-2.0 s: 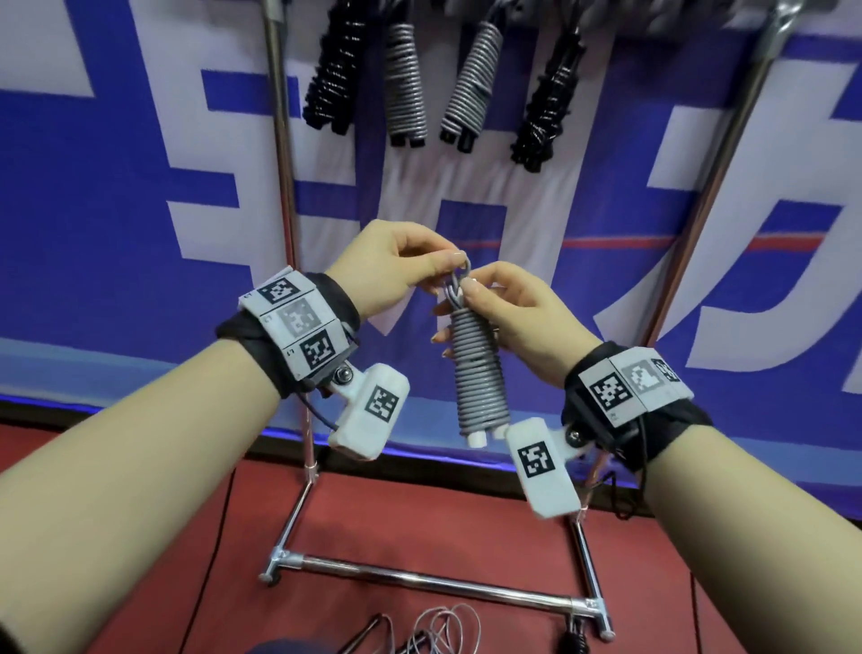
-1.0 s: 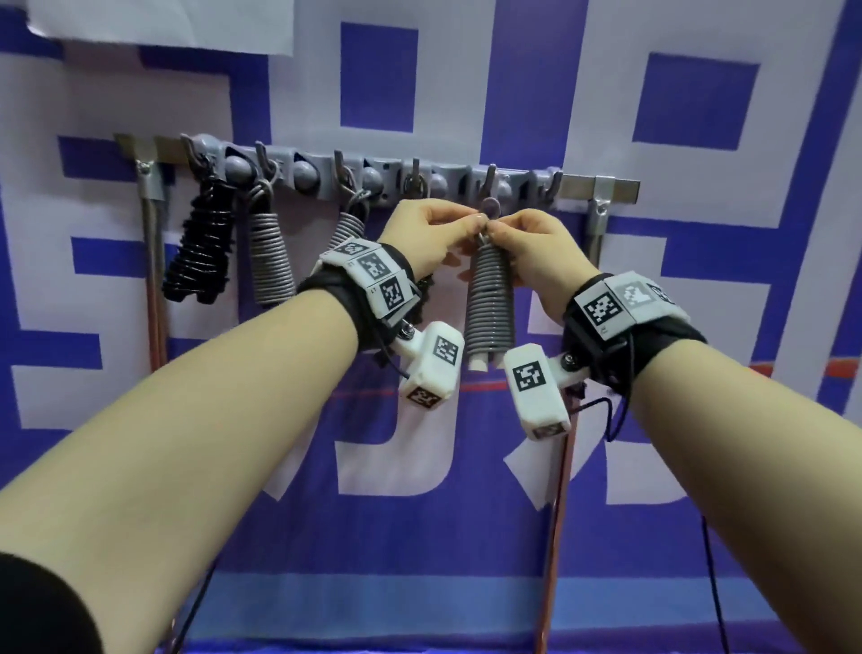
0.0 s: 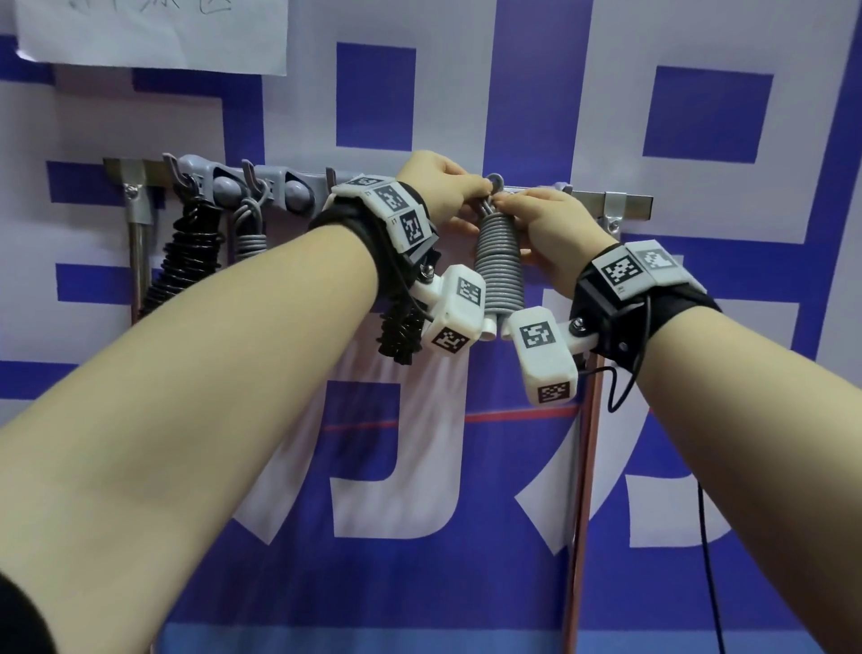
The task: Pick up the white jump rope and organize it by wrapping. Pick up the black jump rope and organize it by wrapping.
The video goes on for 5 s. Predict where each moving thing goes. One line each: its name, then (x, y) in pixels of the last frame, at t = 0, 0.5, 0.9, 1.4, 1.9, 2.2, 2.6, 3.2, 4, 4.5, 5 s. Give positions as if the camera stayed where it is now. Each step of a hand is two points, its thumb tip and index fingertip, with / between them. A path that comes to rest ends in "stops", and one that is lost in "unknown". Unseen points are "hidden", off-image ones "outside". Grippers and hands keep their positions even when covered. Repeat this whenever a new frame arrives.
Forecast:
coiled jump rope with white handles: (498, 263) (504, 260) (504, 262) (487, 292) (486, 295) (486, 295) hidden hidden hidden hidden hidden
left hand: (489, 189)/(485, 204) (490, 185)/(485, 203) (488, 185)/(484, 205) (485, 215)/(483, 223) (453, 282)/(451, 284) (391, 489)/(384, 500) outside outside outside outside outside
right hand: (490, 203)/(482, 207) (488, 181)/(489, 209) (493, 191)/(493, 203) (489, 217)/(483, 245) (476, 308)/(503, 307) (397, 527)/(422, 543) outside outside outside outside outside

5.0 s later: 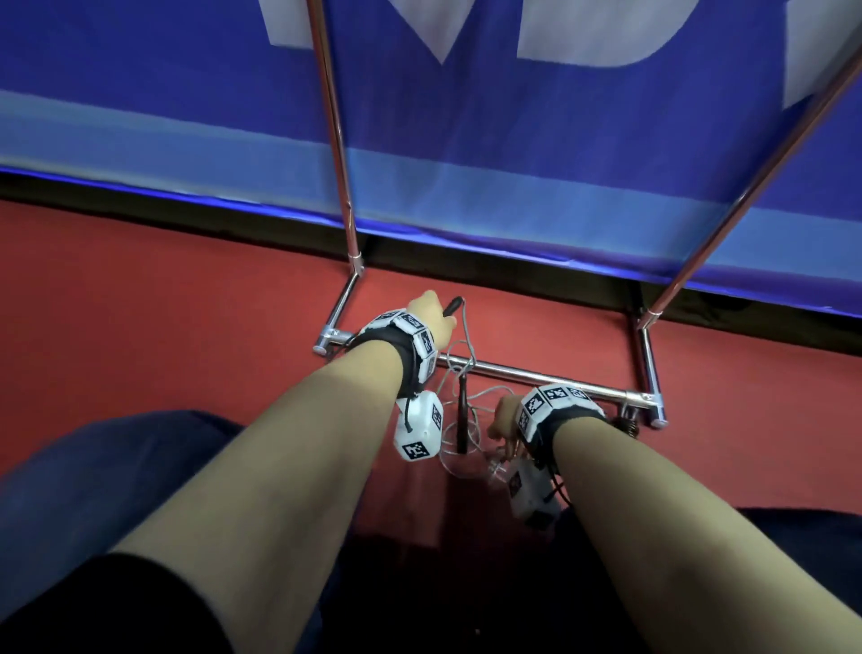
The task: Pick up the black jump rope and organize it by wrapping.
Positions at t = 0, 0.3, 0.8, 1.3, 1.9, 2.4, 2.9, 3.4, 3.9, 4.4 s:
black-handled jump rope with grey cord: (463, 394) (454, 379) (461, 360) (485, 256) (499, 239) (489, 230) (498, 249) (473, 229) (500, 236) (525, 213)
left hand: (451, 320)/(437, 318) (433, 329)/(422, 330) (405, 317)/(397, 313) (453, 188)/(440, 203) (494, 213)/(493, 221) (472, 194)/(488, 211) (459, 181)/(463, 225) (481, 183)/(486, 193) (506, 182)/(507, 196) (492, 211)/(484, 153)
right hand: (495, 435)/(499, 428) (453, 404)/(462, 417) (481, 370)/(491, 377) (520, 242)/(533, 261) (510, 216)/(518, 224) (471, 229)/(490, 229) (558, 205)/(556, 200) (475, 200)/(485, 224) (474, 263)/(481, 256) (492, 231)/(529, 230)

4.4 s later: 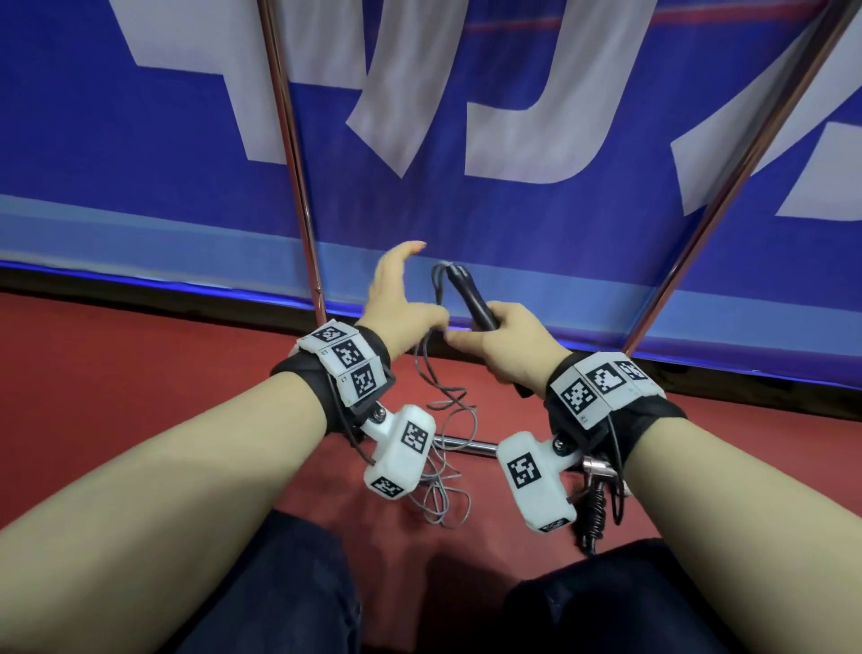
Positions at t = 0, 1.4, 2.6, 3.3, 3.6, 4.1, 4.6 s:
black-handled jump rope with grey cord: (474, 321) (528, 294) (471, 375) (490, 330) (486, 321) (478, 318) (481, 313)
left hand: (446, 315)/(437, 265) (515, 364)/(504, 346) (464, 385)/(468, 375) (456, 302)/(460, 309) (466, 299)/(462, 338) (476, 305)/(455, 323) (453, 306)/(465, 318)
right hand: (447, 333)/(479, 335) (504, 266)/(514, 292) (468, 377)/(477, 360) (486, 354)/(506, 350) (466, 351)/(493, 352) (454, 332)/(493, 339) (470, 341)/(496, 341)

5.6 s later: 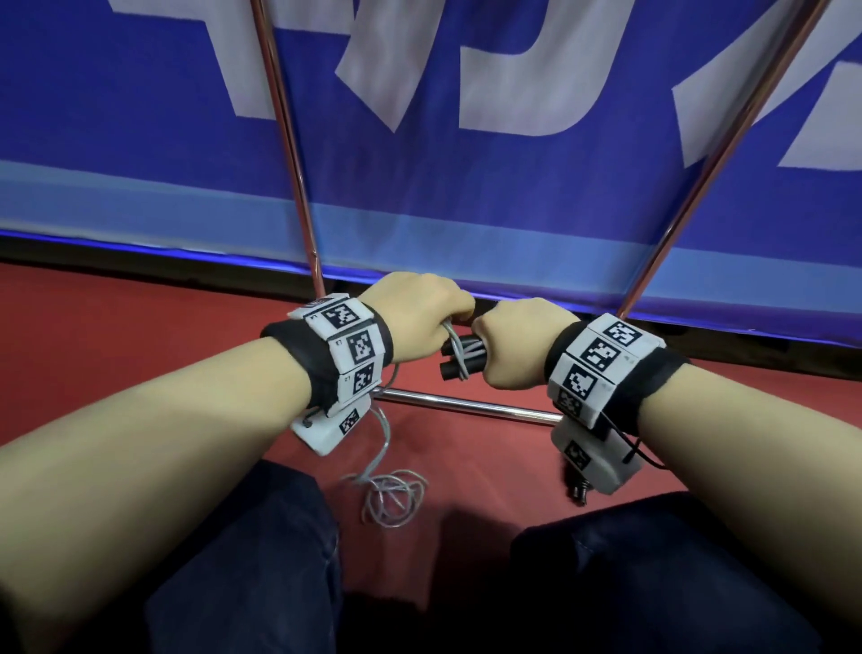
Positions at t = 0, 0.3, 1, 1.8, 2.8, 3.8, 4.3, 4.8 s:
black-handled jump rope with grey cord: (470, 355) (473, 341) (516, 282) (449, 377) (491, 262) (489, 346) (461, 372) (502, 269)
left hand: (447, 316)/(470, 315) (450, 330)/(459, 337) (472, 319)/(475, 330) (441, 325)/(455, 324) (498, 243)/(451, 296) (459, 318)/(477, 321) (438, 340)/(460, 354) (499, 304)/(501, 306)
right hand: (491, 358)/(494, 356) (473, 362)/(485, 353) (519, 302)/(536, 302) (457, 372)/(467, 364) (495, 299)/(508, 278) (521, 348)/(518, 353) (491, 358)/(488, 358) (503, 312)/(521, 308)

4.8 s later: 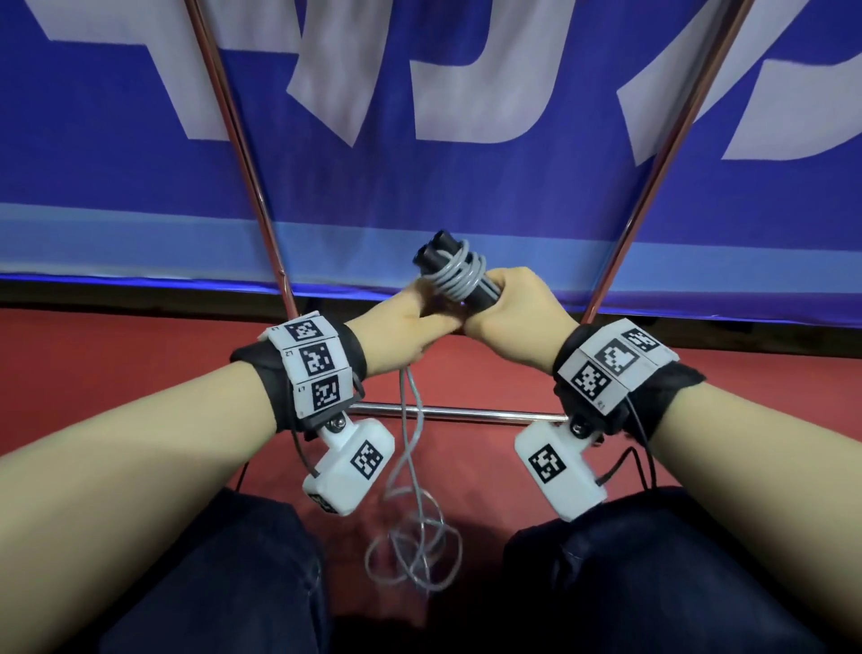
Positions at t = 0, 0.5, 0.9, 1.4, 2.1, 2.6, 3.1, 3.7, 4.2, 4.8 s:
black-handled jump rope with grey cord: (463, 278) (488, 319) (440, 378) (429, 363) (447, 271) (448, 278) (481, 308) (437, 409) (434, 336) (460, 260)
left hand: (464, 313)/(465, 314) (454, 346)/(424, 350) (422, 321)/(438, 330) (415, 334)/(414, 338) (464, 272)/(426, 327) (459, 278)/(445, 337) (464, 342)/(453, 352) (437, 376)/(442, 364) (427, 351)/(419, 365) (453, 295)/(456, 322)
right hand: (469, 320)/(485, 315) (521, 329)/(518, 329) (472, 374)/(474, 379) (453, 353)/(457, 354) (454, 302)/(466, 298) (460, 325)/(473, 326) (514, 320)/(511, 316) (470, 391)/(467, 395) (465, 353)/(475, 354) (463, 316)/(479, 310)

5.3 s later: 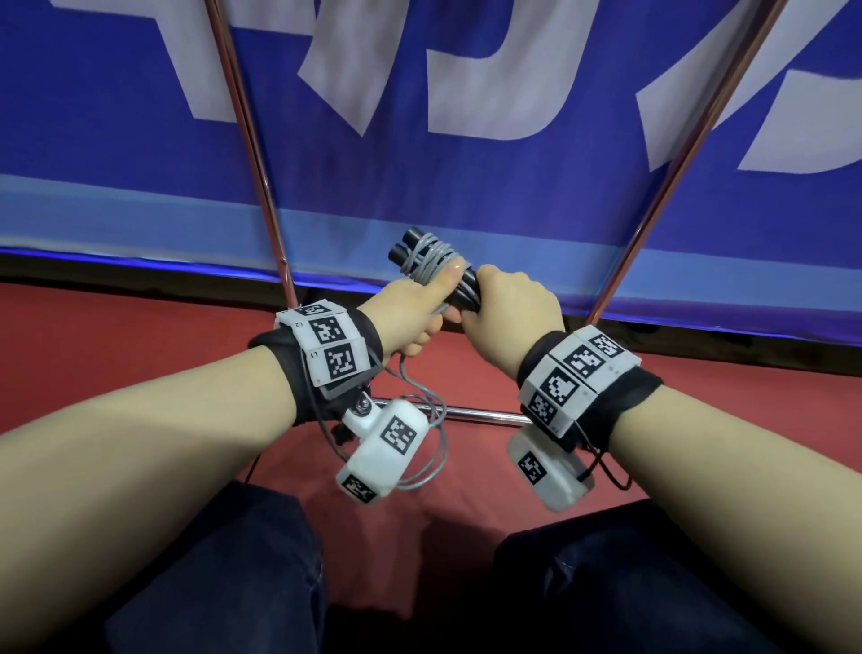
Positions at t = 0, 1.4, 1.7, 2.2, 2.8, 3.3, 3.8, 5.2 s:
black-handled jump rope with grey cord: (442, 271) (433, 264) (432, 251) (451, 267) (430, 254) (441, 251) (446, 253) (448, 259)
left hand: (463, 254)/(458, 316) (447, 264)/(418, 287) (437, 255)/(428, 288) (442, 260)/(413, 295) (447, 238)/(419, 279) (453, 247)/(444, 281) (449, 243)/(446, 277) (453, 274)/(442, 303)
right hand: (462, 301)/(479, 295) (463, 297)/(462, 279) (438, 265)/(452, 300) (451, 284)/(466, 290) (458, 290)/(452, 277) (432, 303)/(469, 308) (467, 248)/(436, 292) (466, 280)/(480, 281)

